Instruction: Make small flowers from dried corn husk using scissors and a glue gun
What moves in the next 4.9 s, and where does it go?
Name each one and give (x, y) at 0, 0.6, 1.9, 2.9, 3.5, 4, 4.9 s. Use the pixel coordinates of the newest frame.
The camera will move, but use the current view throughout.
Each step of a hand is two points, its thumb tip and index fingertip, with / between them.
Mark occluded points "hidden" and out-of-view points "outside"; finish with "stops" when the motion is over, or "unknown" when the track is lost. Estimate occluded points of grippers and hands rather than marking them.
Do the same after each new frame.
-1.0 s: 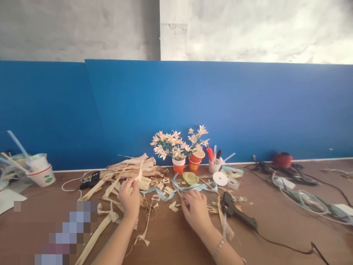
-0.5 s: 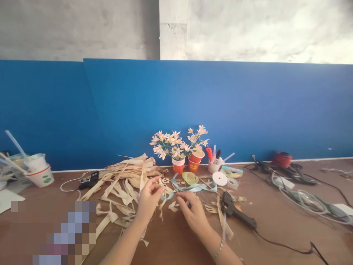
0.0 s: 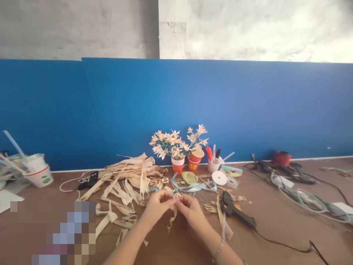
narrow corn husk strip: (174, 205) (175, 198) (166, 192) (171, 200) (179, 208) (176, 204) (176, 202)
left hand: (175, 200)/(174, 200) (173, 204)/(172, 208) (168, 189)/(168, 195) (177, 205)/(174, 212) (174, 207)/(179, 211) (171, 202)/(175, 203) (174, 200)/(175, 206)
right hand: (174, 200)/(178, 208) (175, 200)/(178, 207) (197, 189)/(204, 175) (178, 208)/(172, 211) (177, 202)/(179, 210) (174, 202)/(178, 207) (176, 198)/(178, 204)

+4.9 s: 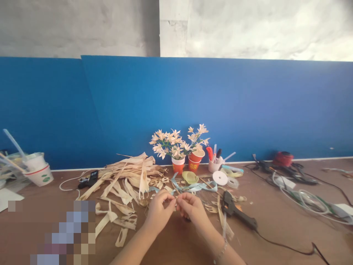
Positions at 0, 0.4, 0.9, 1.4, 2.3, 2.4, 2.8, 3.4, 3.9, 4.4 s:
narrow corn husk strip: (176, 202) (172, 197) (172, 196) (169, 192) (176, 202) (176, 202) (176, 200) (175, 193) (178, 198) (179, 196)
left hand: (174, 200)/(175, 206) (171, 193)/(171, 202) (175, 194)/(172, 206) (171, 190)/(167, 202) (174, 202)/(179, 203) (173, 201)/(176, 206) (173, 199)/(174, 205) (173, 193)/(176, 195) (179, 200)/(181, 191) (179, 199)/(181, 193)
right hand: (176, 198)/(178, 204) (176, 203)/(173, 197) (175, 203)/(171, 202) (178, 206)/(179, 206) (181, 204)/(177, 208) (180, 204)/(177, 208) (178, 200)/(179, 206) (178, 197)/(178, 201) (177, 198)/(177, 209) (180, 194)/(180, 202)

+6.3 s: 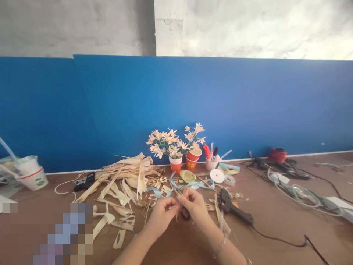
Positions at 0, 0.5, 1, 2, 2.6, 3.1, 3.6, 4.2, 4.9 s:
black hot glue gun: (230, 205) (230, 205) (230, 205) (230, 205) (230, 205) hidden hidden (226, 201) (214, 185)
narrow corn husk strip: (179, 205) (179, 205) (176, 207) (179, 205) (170, 204) (170, 205) (169, 204) (168, 203) (168, 200)
thin wire flower stem: (178, 210) (178, 204) (175, 213) (179, 204) (177, 198) (177, 197) (176, 197) (175, 195) (173, 194)
left hand: (181, 203)/(181, 212) (178, 207)/(176, 213) (179, 202)/(177, 209) (179, 206)/(179, 212) (175, 201)/(176, 208) (176, 202)/(176, 208) (175, 202)/(175, 208) (176, 201)/(176, 206) (176, 198)/(175, 203)
right hand: (177, 196)/(185, 202) (177, 195)/(186, 203) (175, 199)/(176, 199) (177, 195)/(185, 202) (201, 181)/(202, 185) (215, 193)/(216, 193) (208, 173)/(206, 177) (242, 214)/(231, 199) (205, 190)/(206, 193)

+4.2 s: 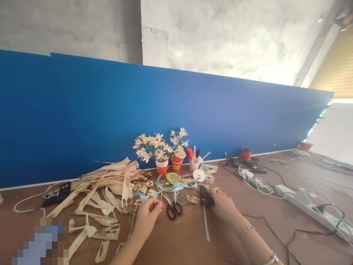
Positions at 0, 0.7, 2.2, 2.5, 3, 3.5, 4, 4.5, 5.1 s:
black hot glue gun: (206, 197) (196, 183) (184, 192) (185, 186) (176, 198) (181, 193) (179, 195) (181, 193) (173, 203)
narrow corn husk strip: (154, 205) (155, 203) (166, 213) (164, 211) (154, 202) (163, 212) (162, 210) (161, 206) (155, 198)
thin wire flower stem: (161, 197) (160, 196) (171, 207) (169, 205) (158, 196) (168, 208) (167, 206) (164, 204) (158, 194)
left hand: (162, 203)/(162, 208) (162, 199)/(161, 205) (172, 212)/(170, 217) (170, 209)/(169, 214) (159, 199)/(158, 204) (165, 212)/(167, 216) (161, 209)/(164, 213) (160, 206)/(163, 209) (154, 198)/(156, 201)
right hand: (220, 207)/(210, 195) (189, 189)/(189, 192) (174, 205)/(177, 206) (177, 197)/(180, 195) (173, 204)/(176, 207) (171, 199)/(171, 200) (173, 196)/(176, 204) (173, 194)/(177, 202) (168, 207)/(171, 211)

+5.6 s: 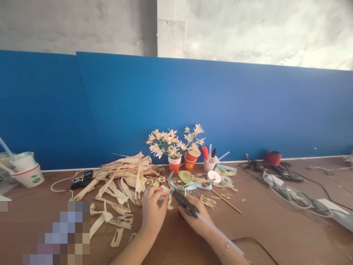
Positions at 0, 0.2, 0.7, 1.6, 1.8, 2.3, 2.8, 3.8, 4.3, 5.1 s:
black hot glue gun: (186, 203) (186, 203) (186, 203) (190, 201) (202, 197) (224, 201) (228, 206) stops
small corn husk petal piece: (169, 206) (169, 206) (169, 206) (169, 206) (169, 206) (169, 206) (168, 204) (168, 204) (171, 192) (170, 186)
right hand: (180, 205)/(183, 212) (181, 206)/(183, 212) (181, 205)/(183, 212) (191, 210)/(192, 212) (192, 199)/(194, 200) (237, 210)/(231, 203) (170, 205)/(165, 205) (174, 206)/(167, 206) (173, 198)/(171, 199) (172, 187)/(171, 189)

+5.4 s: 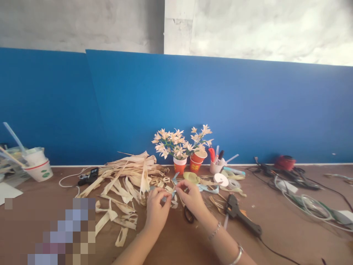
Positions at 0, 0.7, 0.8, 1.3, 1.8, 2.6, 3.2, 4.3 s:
left hand: (169, 196)/(171, 198) (169, 195)/(171, 198) (171, 196)/(172, 200) (174, 200)/(172, 189) (170, 197)/(170, 195) (173, 197)/(174, 196) (175, 199)/(176, 199) (169, 192)/(168, 192)
right hand: (177, 188)/(177, 190) (180, 181)/(177, 179) (179, 181)/(176, 181) (178, 183)/(179, 188) (175, 185)/(176, 190) (175, 185)/(178, 191) (176, 186)/(178, 192) (177, 204)/(173, 206)

